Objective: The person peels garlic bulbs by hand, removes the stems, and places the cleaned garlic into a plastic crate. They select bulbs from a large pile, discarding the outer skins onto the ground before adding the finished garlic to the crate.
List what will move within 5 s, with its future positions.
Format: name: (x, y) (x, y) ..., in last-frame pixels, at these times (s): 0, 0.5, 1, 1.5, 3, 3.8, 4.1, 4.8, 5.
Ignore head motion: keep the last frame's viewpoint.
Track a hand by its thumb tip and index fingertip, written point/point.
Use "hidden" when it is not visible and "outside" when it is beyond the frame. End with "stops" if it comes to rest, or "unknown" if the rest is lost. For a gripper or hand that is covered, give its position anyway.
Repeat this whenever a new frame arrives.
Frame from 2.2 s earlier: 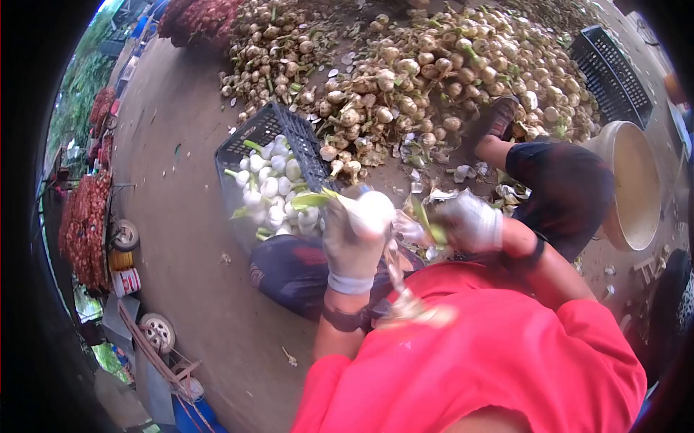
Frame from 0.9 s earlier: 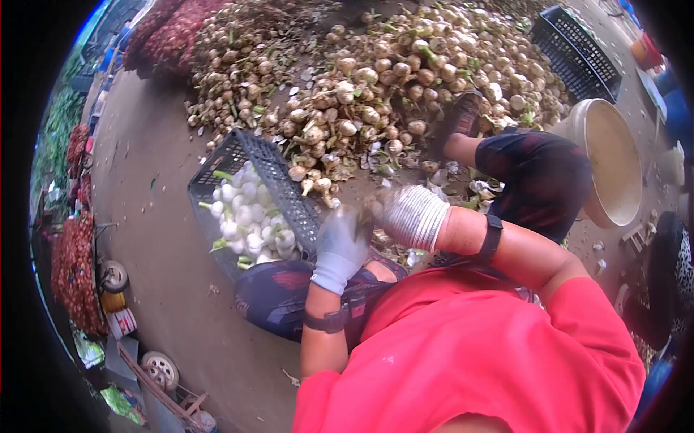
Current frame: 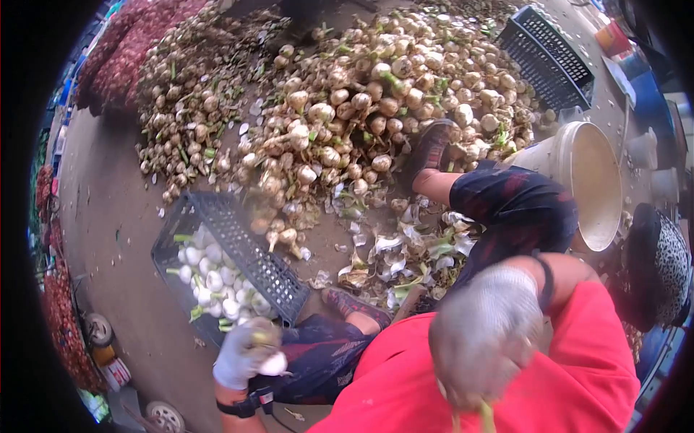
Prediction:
garlic bulb with green stem: hidden (416, 99) (363, 282) (358, 321) (224, 317) hidden hidden hidden hidden
garlic bulb with green stem: hidden hidden hidden hidden hidden (335, 280) (352, 329) (348, 306) (355, 303)
left hand: (276, 352)/(276, 349) (316, 299)/(304, 274) (386, 317)/(352, 256) (385, 345)/(349, 324) (221, 341)/(201, 333) (356, 291)/(314, 259) (365, 328)/(336, 316) (352, 316)/(331, 302) (353, 306)/(345, 299)
right hand: (456, 366)/(430, 380) (425, 105)/(427, 100) (387, 266)/(366, 232) (370, 328)/(368, 331) (433, 250)/(415, 231) (343, 269)/(337, 261) (359, 315)/(356, 311) (369, 338)/(367, 331) (378, 330)/(376, 318)

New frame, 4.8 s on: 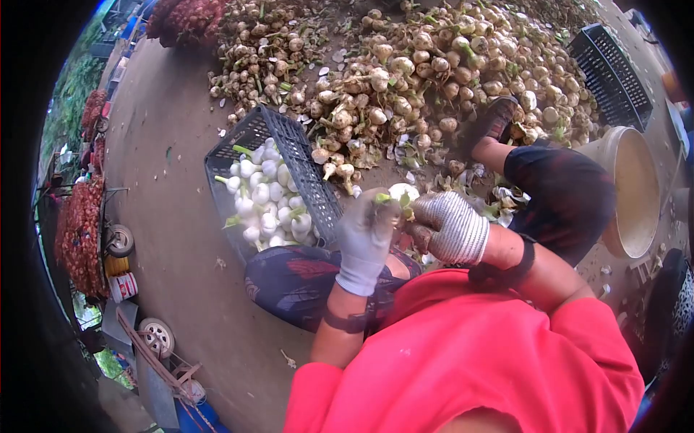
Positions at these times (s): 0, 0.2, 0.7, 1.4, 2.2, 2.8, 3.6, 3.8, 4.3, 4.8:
garlic bulb with green stem: (402, 199) (408, 203) (407, 282) (432, 237) hidden hidden hidden hidden hidden hidden
garlic bulb with green stem: hidden hidden hidden hidden hidden (410, 159) (389, 235) (385, 221) (395, 203) (350, 217)
left hand: (404, 207)/(386, 194) (406, 202)/(399, 199) (391, 256)/(390, 254) (427, 256)/(433, 252) (390, 206)/(385, 187) (430, 177)/(397, 134) (383, 231)/(386, 204) (366, 222)/(378, 199) (383, 204)/(378, 201) (313, 192)/(331, 188)
right hand: (413, 237)/(412, 233) (422, 236)/(423, 226) (442, 192)/(438, 184) (444, 198)/(444, 188) (473, 61)/(474, 48) (443, 124)/(441, 110) (419, 236)/(409, 239) (422, 230)/(409, 225) (418, 219)/(419, 210) (496, 267)/(456, 283)

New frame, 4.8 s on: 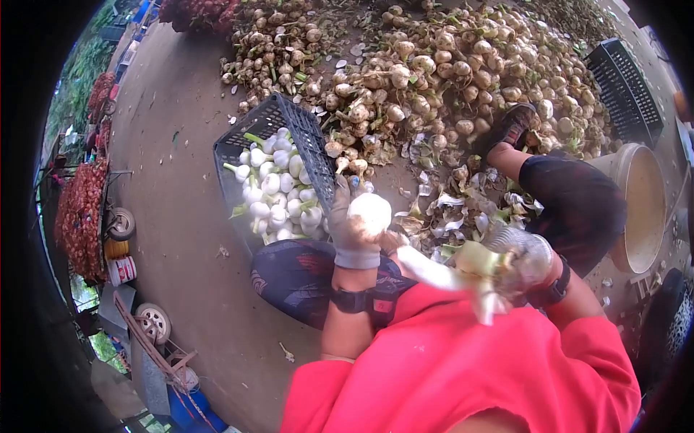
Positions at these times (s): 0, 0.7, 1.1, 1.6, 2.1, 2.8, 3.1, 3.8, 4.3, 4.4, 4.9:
garlic bulb with green stem: (369, 214) (388, 191) (335, 211) hidden hidden hidden hidden hidden hidden hidden hidden
garlic bulb with green stem: hidden hidden hidden hidden (440, 185) (439, 256) (427, 237) (454, 243) (687, 172) hidden hidden
left hand: (332, 186)/(350, 184) (358, 189)/(371, 186) (301, 203)/(302, 198) (392, 183)/(387, 177) (431, 198)/(428, 162) (435, 259)/(444, 239) (438, 248)/(424, 218) (427, 226)/(426, 223) (627, 198)/(617, 109) (630, 259)/(645, 163) (402, 165)/(408, 165)
right hand: (522, 275)/(479, 289) (414, 209)/(409, 193) (454, 180)/(456, 179) (494, 89)/(494, 83) (499, 171)/(484, 151) (468, 237)/(461, 256) (456, 236)/(447, 240) (477, 218)/(483, 210) (469, 189)/(470, 172) (461, 152)/(463, 138) (434, 149)/(439, 128)

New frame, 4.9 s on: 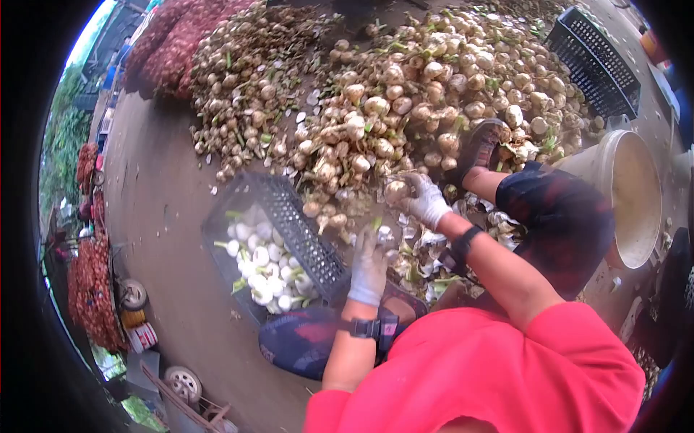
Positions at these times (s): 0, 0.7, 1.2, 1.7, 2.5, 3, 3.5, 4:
garlic bulb with green stem: (397, 194) (400, 316) (395, 300) (333, 313) (314, 257) hidden hidden hidden
garlic bulb with green stem: hidden hidden hidden hidden hidden hidden (394, 229) (376, 342)
left hand: (368, 234)/(377, 227) (406, 321)/(398, 296) (398, 302)/(387, 289) (294, 316)/(303, 308) (280, 263)/(288, 260) (258, 286)/(247, 275) (406, 262)/(398, 242) (395, 343)/(369, 329)
right hand: (400, 204)/(401, 179) (415, 302)/(406, 299) (413, 304)/(404, 305) (439, 314)/(430, 309) (436, 323)/(432, 325) (440, 134)/(444, 115) (406, 287)/(405, 241) (452, 305)/(454, 281)

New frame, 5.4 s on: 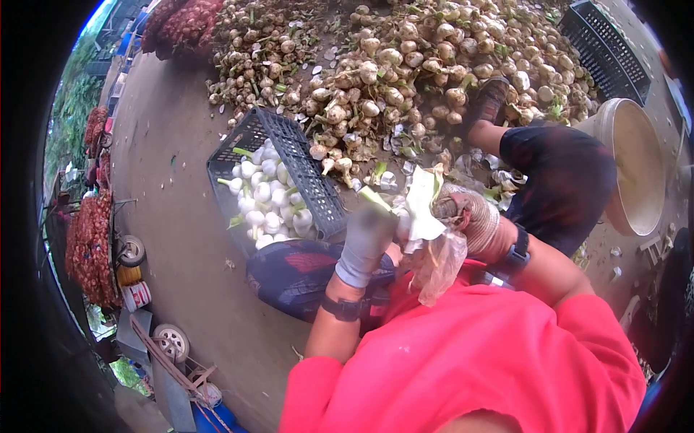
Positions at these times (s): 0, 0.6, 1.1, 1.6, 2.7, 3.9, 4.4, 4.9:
garlic bulb with green stem: (406, 224) (379, 191) (394, 217) (334, 180) hidden hidden hidden hidden
garlic bulb with green stem: hidden hidden hidden hidden hidden (398, 189) (401, 222) (395, 226)
left hand: (393, 216)/(399, 210) (378, 194)/(372, 187) (374, 224)/(378, 218) (300, 199)/(312, 177) (290, 216)/(270, 205) (417, 202)/(375, 157) (408, 240)/(384, 197) (357, 225)/(379, 198)
right hand: (433, 191)/(418, 202) (414, 209)/(415, 188) (411, 203)/(411, 193) (433, 192)/(423, 156) (450, 195)/(449, 191) (411, 156)/(413, 166) (423, 209)/(416, 214) (433, 231)/(401, 214)

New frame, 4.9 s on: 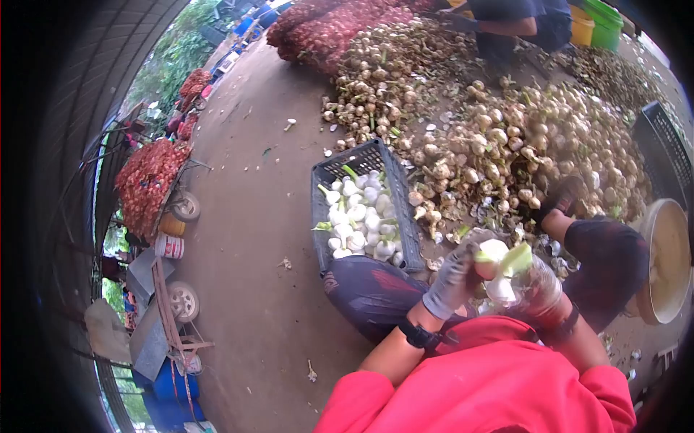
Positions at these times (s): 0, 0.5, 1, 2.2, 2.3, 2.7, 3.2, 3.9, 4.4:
garlic bulb with green stem: (491, 259) (497, 268) (436, 214) hidden hidden hidden hidden hidden hidden
garlic bulb with green stem: hidden hidden hidden (495, 219) (497, 229) (511, 279) (503, 265) (507, 256) (508, 240)
left hand: (467, 249)/(484, 236) (488, 249)/(487, 253) (415, 207)/(418, 202) (503, 233)/(483, 201) (507, 247)/(488, 209) (508, 286)/(519, 258) (502, 275)/(507, 240) (507, 270)/(512, 231) (513, 235)/(499, 224)
right hand: (519, 266)/(494, 254) (517, 230)/(522, 222) (543, 278)/(544, 271) (513, 198)/(505, 181) (519, 212)/(512, 204) (539, 261)/(525, 266) (521, 249)/(521, 265) (524, 252)/(517, 255) (526, 252)/(516, 248)

